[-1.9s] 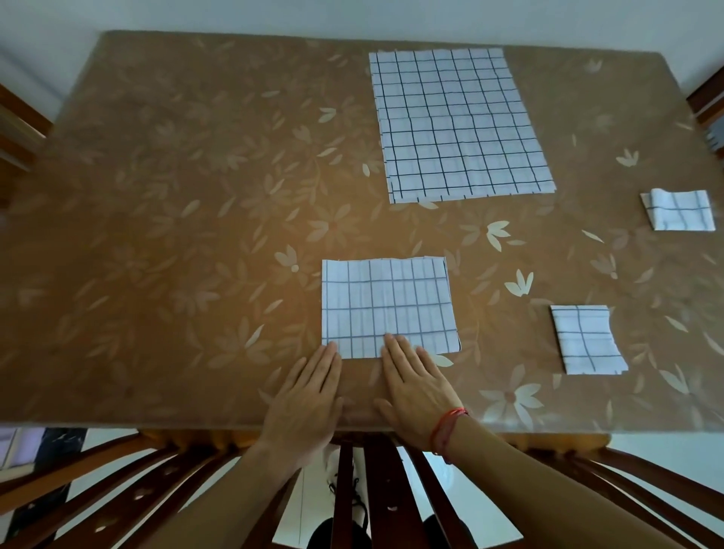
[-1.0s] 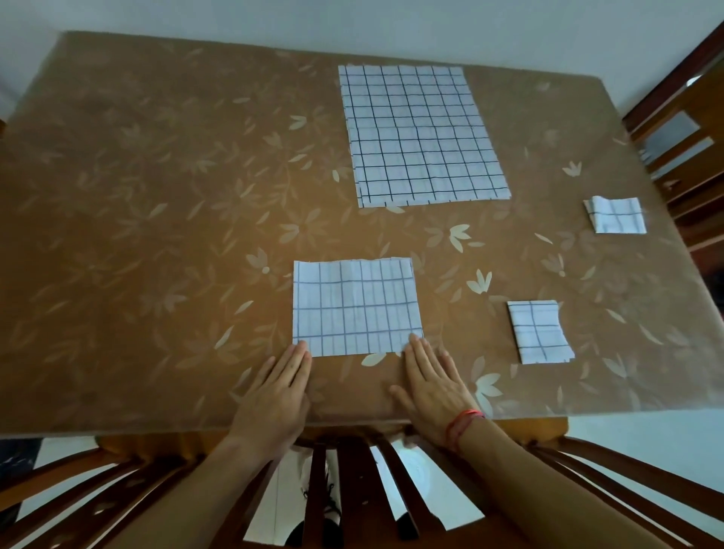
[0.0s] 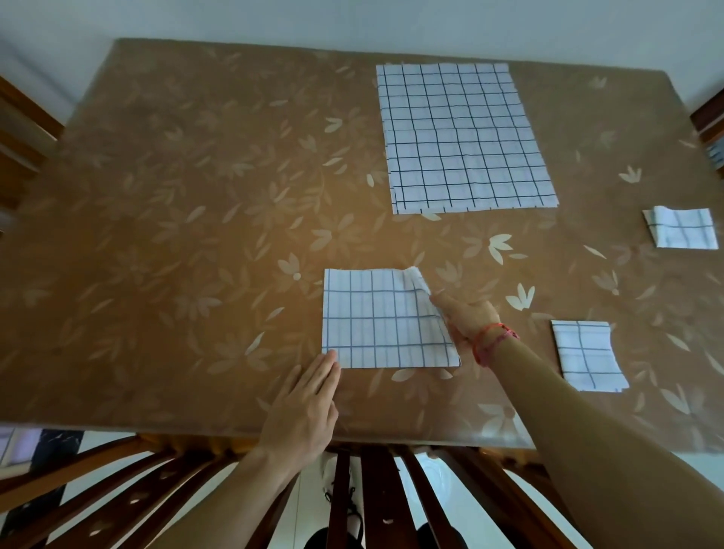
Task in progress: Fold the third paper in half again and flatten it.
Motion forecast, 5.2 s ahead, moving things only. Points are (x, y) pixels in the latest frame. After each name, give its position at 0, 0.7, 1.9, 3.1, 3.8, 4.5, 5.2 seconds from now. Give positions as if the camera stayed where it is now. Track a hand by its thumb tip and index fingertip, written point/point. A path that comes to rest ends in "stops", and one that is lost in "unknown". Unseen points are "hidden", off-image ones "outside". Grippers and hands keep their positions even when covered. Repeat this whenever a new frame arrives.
white checkered paper: (385, 318) (410, 308) (379, 360) (377, 326) stops
left hand: (331, 395)/(336, 361) (345, 369)/(343, 327) (337, 403)/(340, 375) (329, 352)/(331, 313) (333, 343)/(325, 315) (331, 344)/(324, 306) (328, 345)/(324, 305)
right hand: (434, 297)/(443, 313) (456, 328)/(458, 325) (435, 419)/(430, 401) (417, 327)/(424, 324) (332, 339)/(335, 307) (400, 340)/(412, 301) (392, 324)/(391, 282)

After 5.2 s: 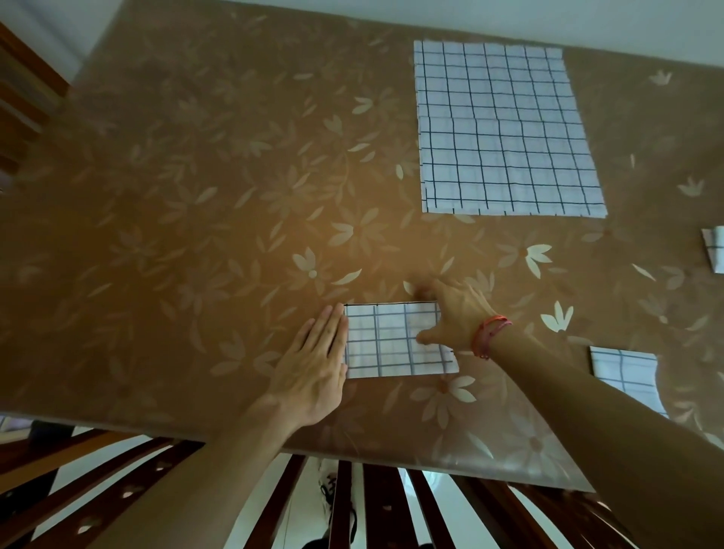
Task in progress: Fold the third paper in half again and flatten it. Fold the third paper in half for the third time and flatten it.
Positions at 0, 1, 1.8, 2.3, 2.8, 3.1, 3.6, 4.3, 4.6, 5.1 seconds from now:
white checkered paper: (396, 340) (421, 342) (426, 363) (422, 361) (424, 348) (424, 342) (417, 337) (406, 332) stops
left hand: (343, 356)/(341, 310) (379, 375)/(386, 328) (383, 385)/(387, 364) (383, 381)/(384, 368) (379, 359)/(381, 347) (377, 349)/(378, 332) (373, 357)/(382, 318) (375, 343)/(374, 312) stops
right hand: (415, 338)/(415, 290) (447, 340)/(447, 341) (471, 400)/(446, 356) (448, 395)/(438, 377) (442, 360)/(447, 367) (440, 342)/(448, 353) (427, 328)/(433, 322) (424, 317)/(431, 294) (386, 340)/(385, 307) (392, 343)/(399, 303)

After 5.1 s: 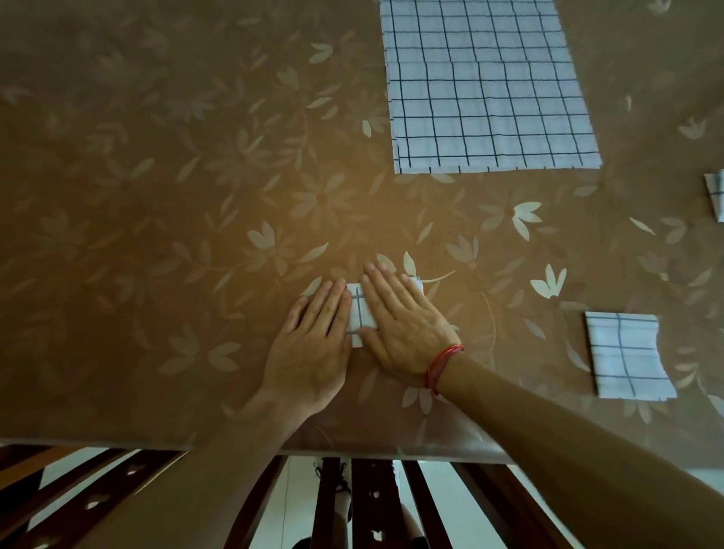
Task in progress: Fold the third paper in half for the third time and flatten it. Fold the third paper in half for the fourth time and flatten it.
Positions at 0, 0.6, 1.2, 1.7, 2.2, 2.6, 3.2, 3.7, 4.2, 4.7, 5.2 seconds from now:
white checkered paper: (362, 312) (362, 312) (382, 317) (370, 388) (295, 440) (229, 475) (221, 385) (232, 365) (233, 364) (217, 368) (208, 367)
left hand: (346, 330)/(342, 291) (346, 331)/(344, 290) (338, 310)/(360, 261) (348, 313)/(360, 271) (288, 343)/(297, 330) (255, 349)/(256, 345) (239, 330)/(236, 324) (249, 325)/(249, 320) (243, 326)/(248, 320) (229, 323)/(238, 311) (258, 348)/(261, 308)
right hand: (365, 323)/(373, 277) (392, 317)/(411, 273) (391, 313)/(397, 253) (398, 307)/(386, 300) (381, 339)/(384, 338) (347, 352)/(349, 358) (308, 339)/(313, 340) (308, 332)/(308, 336) (308, 330)/(313, 337) (309, 328)/(318, 337) (250, 350)/(252, 304)

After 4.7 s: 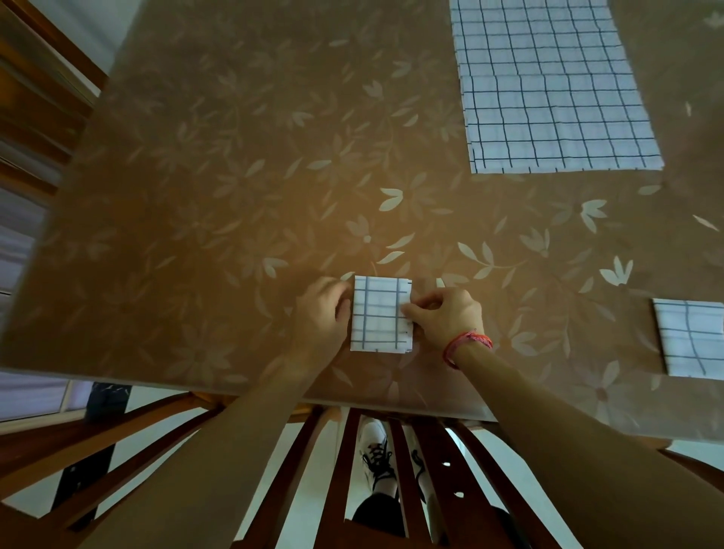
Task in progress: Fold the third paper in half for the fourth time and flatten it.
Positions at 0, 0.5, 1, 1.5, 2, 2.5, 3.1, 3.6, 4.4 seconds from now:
white checkered paper: (381, 314) (381, 310) (381, 310) (381, 310) (381, 310) (383, 322) (381, 320) (382, 318) (396, 330)
left hand: (344, 296)/(349, 286) (361, 320)/(360, 288) (356, 314)/(359, 281) (344, 372)/(358, 342) (341, 304)/(344, 297) (347, 308)/(358, 302) (346, 304)/(357, 299) (346, 305)/(355, 301) (364, 289)/(359, 270)
right hand: (407, 303)/(414, 312) (362, 318)/(357, 282) (388, 323)/(398, 283) (385, 323)/(393, 278) (424, 306)/(408, 311) (414, 299)/(400, 310) (414, 302)/(397, 304) (414, 300)/(397, 309) (448, 292)/(442, 287)

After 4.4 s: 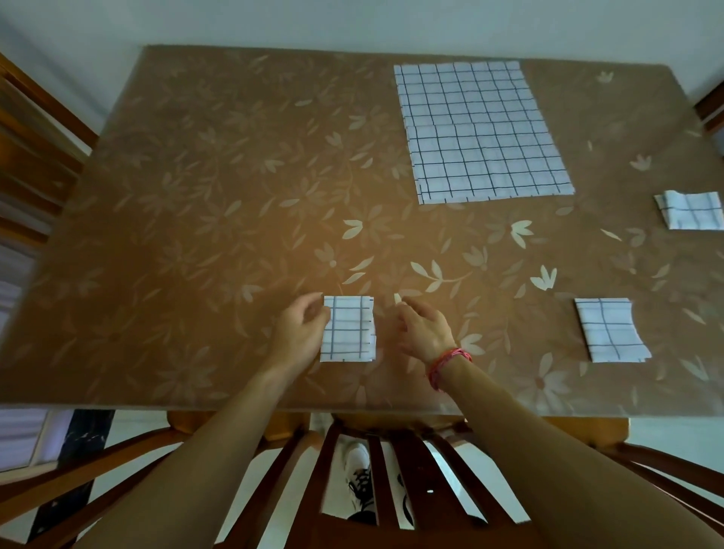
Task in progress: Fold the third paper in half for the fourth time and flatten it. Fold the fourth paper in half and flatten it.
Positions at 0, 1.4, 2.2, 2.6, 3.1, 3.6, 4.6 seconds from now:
white checkered paper: (477, 129) (477, 129) (477, 129) (477, 129) (470, 149) (457, 159) (473, 201)
left hand: (326, 303)/(322, 288) (493, 226)/(455, 207) (462, 203)/(448, 179) (446, 204)/(433, 196) (427, 200)/(429, 212) (416, 199)/(414, 206) (395, 217)/(398, 219)
right hand: (396, 301)/(395, 299) (583, 235)/(586, 203) (524, 205)/(533, 174) (519, 211)/(528, 184) (493, 218)/(506, 182) (538, 220)/(534, 221) (592, 245)/(591, 254)

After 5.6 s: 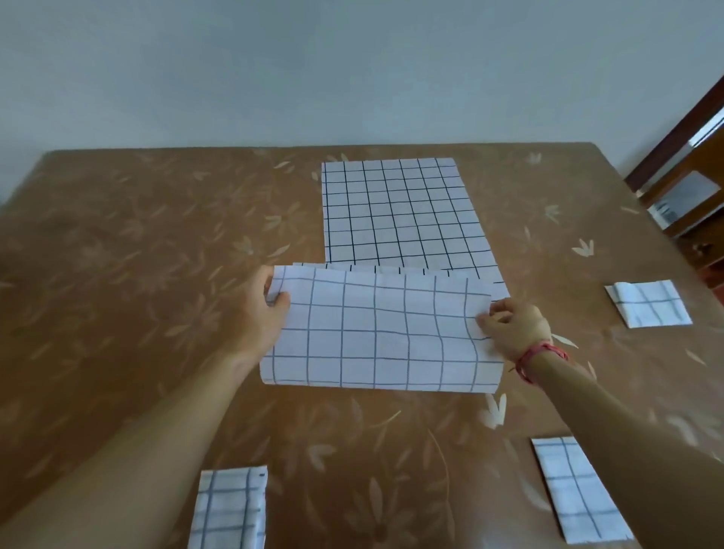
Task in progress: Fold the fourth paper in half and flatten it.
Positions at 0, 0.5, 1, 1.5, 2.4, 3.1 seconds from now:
left hand: (283, 292)/(283, 288) (360, 393)/(364, 366) (364, 405)/(361, 373) (352, 407)/(349, 377) (288, 398)/(287, 362) (283, 389)/(288, 379)
right hand: (480, 313)/(484, 313) (464, 298)/(467, 297) (452, 304)/(465, 284) (371, 408)/(381, 379) (324, 418)/(341, 367) (433, 396)/(461, 376)

